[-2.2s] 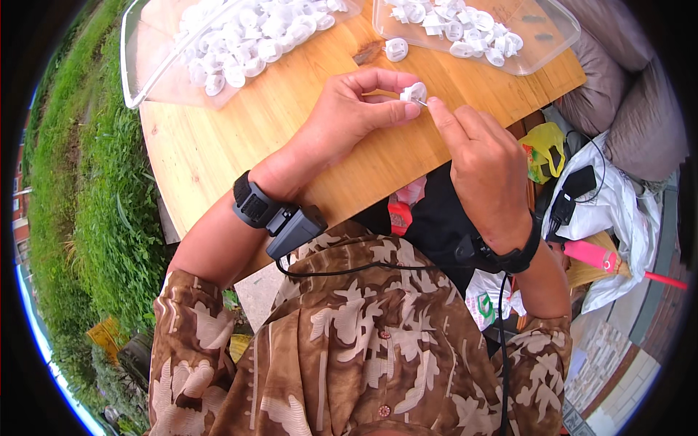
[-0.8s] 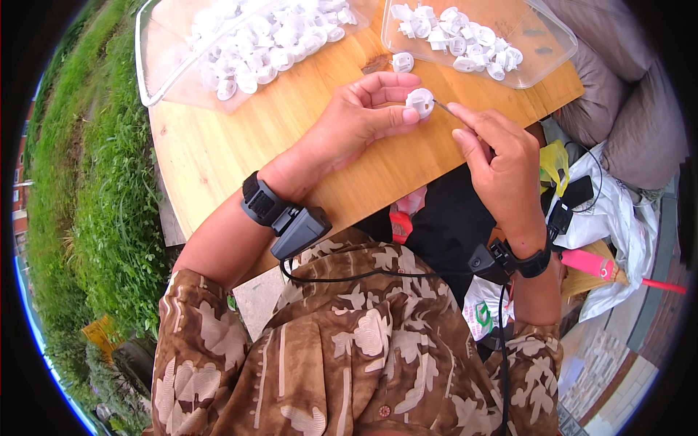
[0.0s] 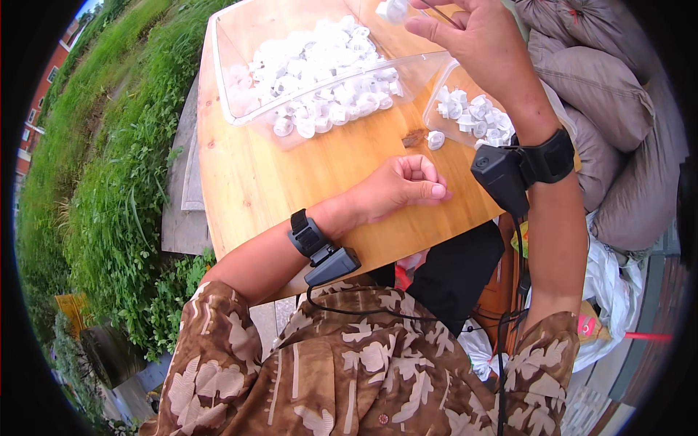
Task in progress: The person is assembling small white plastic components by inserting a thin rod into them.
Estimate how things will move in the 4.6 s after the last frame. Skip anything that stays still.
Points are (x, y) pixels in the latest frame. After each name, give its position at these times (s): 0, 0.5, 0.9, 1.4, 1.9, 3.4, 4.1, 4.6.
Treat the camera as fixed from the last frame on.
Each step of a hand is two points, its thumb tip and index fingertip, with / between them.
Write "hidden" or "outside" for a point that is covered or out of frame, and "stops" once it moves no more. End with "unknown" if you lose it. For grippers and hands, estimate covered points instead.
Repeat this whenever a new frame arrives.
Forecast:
small white round plastic component: (435, 140) (432, 140) (447, 168) (445, 184) stops
thin metal rod tool: (441, 13) (434, 139) (462, 153) (472, 169) (466, 179) (455, 186) (452, 190) (452, 196)
left hand: (438, 189)/(438, 178) (439, 190)/(441, 195) (433, 168)/(435, 158) (434, 184)/(442, 173) (434, 188)/(443, 170) stops
right hand: (420, 20)/outside (441, 143)/(436, 130) (449, 167)/(453, 160) (454, 182)/(456, 180) (449, 197)/(451, 173) (471, 204)/(465, 188) (470, 211)/(464, 193) (473, 215)/(462, 197)

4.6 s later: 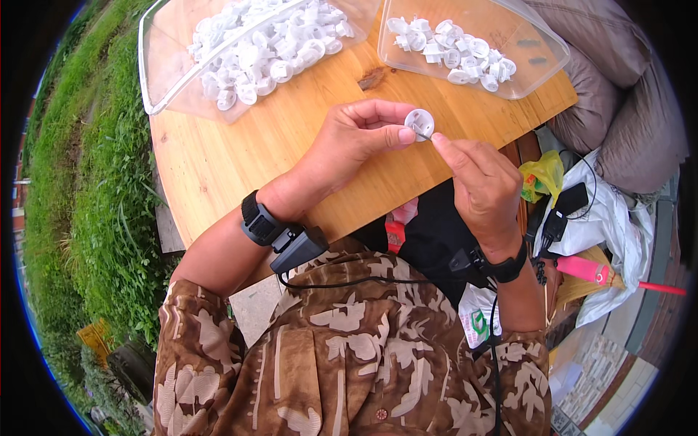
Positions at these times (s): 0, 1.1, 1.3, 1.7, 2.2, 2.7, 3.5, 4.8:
small white round plastic component: (419, 124) (416, 120) (417, 126) (419, 126) (419, 129) (419, 125) (418, 130) (420, 138)
thin metal rod tool: (429, 137) (453, 108) (439, 119) (435, 130) (434, 132) (447, 130) (433, 136) (429, 143)
left hand: (409, 134)/(415, 115) (409, 127)/(417, 108) (409, 131)/(420, 115) (408, 132)/(421, 119) (412, 136)/(422, 120) (408, 129)/(419, 116) (410, 133)/(420, 120) (411, 140)/(420, 130)
right hand: (459, 158)/(440, 138) (457, 128)/(450, 112) (469, 140)/(453, 118) (464, 152)/(449, 132) (464, 161)/(446, 134) (475, 156)/(457, 133) (465, 159)/(450, 138) (456, 165)/(458, 162)

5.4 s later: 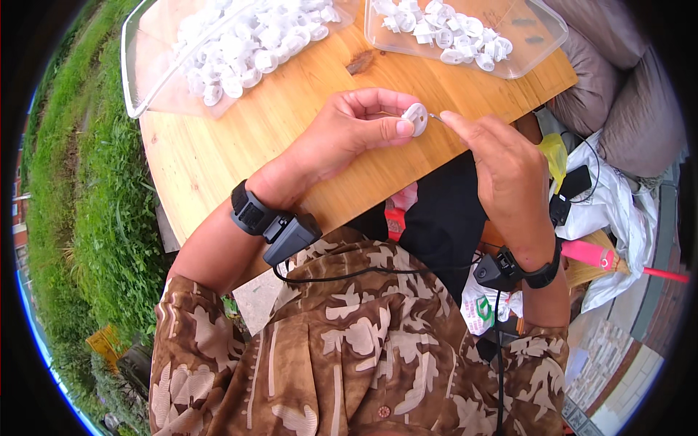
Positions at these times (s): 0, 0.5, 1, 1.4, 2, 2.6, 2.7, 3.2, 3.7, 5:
small white round plastic component: (414, 119) (416, 112) (426, 114) (425, 121) (429, 120) (425, 110) (420, 104) (401, 92) (401, 96) (401, 98)
thin metal rod tool: (435, 117) (425, 109) (433, 107) (439, 105) (447, 102) (455, 90) (448, 81) (441, 101) (415, 92) (415, 93)
left hand: (405, 125)/(415, 108) (408, 117)/(416, 103) (420, 115)/(431, 106) (422, 122)/(430, 112) (425, 128)/(428, 103) (422, 123)/(423, 101) (414, 113)/(416, 92) (389, 100)/(398, 76) (392, 104)/(400, 79) (395, 104)/(403, 84)
right hand: (482, 147)/(456, 120) (466, 141)/(440, 107) (474, 136)/(446, 108) (472, 138)/(443, 112) (444, 116)/(438, 99) (437, 105)/(435, 92) (446, 99)/(441, 78) (464, 126)/(435, 86) (461, 119)/(433, 89) (454, 115)/(438, 93)

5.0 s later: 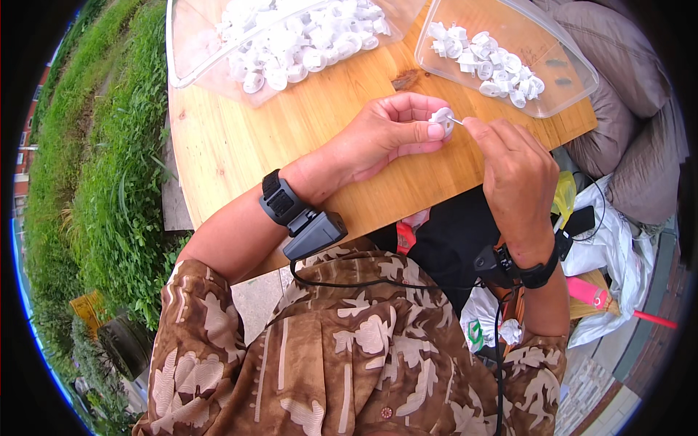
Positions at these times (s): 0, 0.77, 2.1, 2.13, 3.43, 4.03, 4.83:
thin metal rod tool: (457, 121) (458, 128) (449, 132) (448, 132) (454, 132) (465, 129) (452, 131)
left hand: (436, 127)/(444, 109) (438, 128)/(446, 114) (440, 135)/(447, 119) (440, 136)/(447, 119) (443, 143)/(448, 125) stops
right hand: (489, 147)/(477, 125) (482, 144)/(484, 139) (483, 153)/(463, 130) (485, 154)/(464, 130) (485, 151)/(476, 138) (500, 144)/(483, 130) (485, 147)/(480, 141)

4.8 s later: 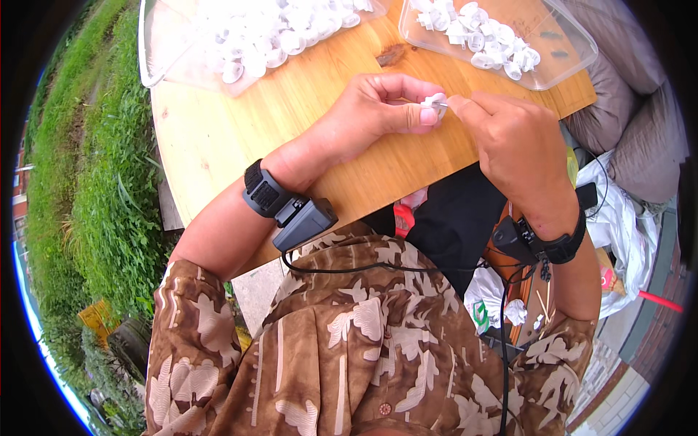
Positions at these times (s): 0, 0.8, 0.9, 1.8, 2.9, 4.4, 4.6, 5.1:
thin metal rod tool: (443, 105) (445, 106) (444, 106) (448, 105) (440, 105) (451, 109) (452, 110) (457, 111)
left hand: (432, 116)/(437, 100) (432, 107)/(431, 86) (430, 106)/(431, 86) (422, 101)/(430, 85) (425, 110)/(429, 89) (426, 110)/(439, 96) (426, 110)/(438, 97) unknown
right hand: (479, 121)/(473, 114) (468, 125)/(459, 107) (468, 124)/(458, 107) (482, 128)/(467, 107) (471, 132)/(465, 116) (485, 132)/(472, 112) (484, 134)/(477, 119) (489, 135)/(480, 122)

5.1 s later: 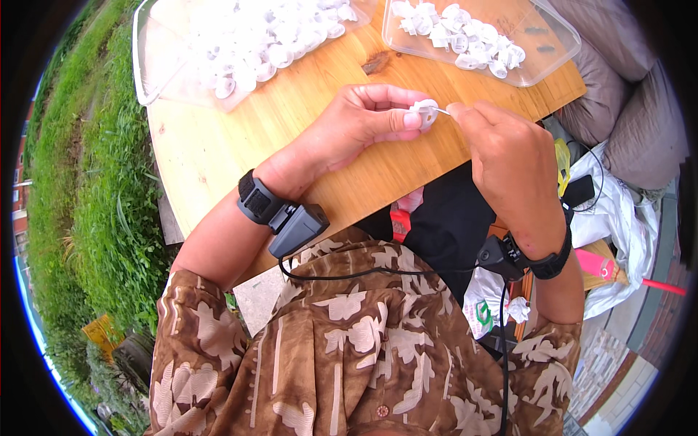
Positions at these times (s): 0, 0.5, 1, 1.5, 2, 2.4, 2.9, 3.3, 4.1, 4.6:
small white round plastic component: (424, 112) (425, 113) (425, 111) (425, 119) (431, 118) (416, 90) (412, 94) (409, 98) (418, 110) (413, 113)
thin metal rod tool: (442, 111) (434, 113) (437, 111) (435, 120) (437, 118) (441, 97) (445, 74) (444, 55) (441, 17) (429, 19)
right hand: (475, 133)/(465, 121) (466, 133)/(463, 124) (473, 132)/(467, 119) (467, 139)/(463, 132) (468, 131)/(459, 119) (469, 99)/(454, 81) (452, 78)/(439, 65) (444, 70)/(429, 55) (448, 33)/(424, 20) (436, 38)/(414, 31)

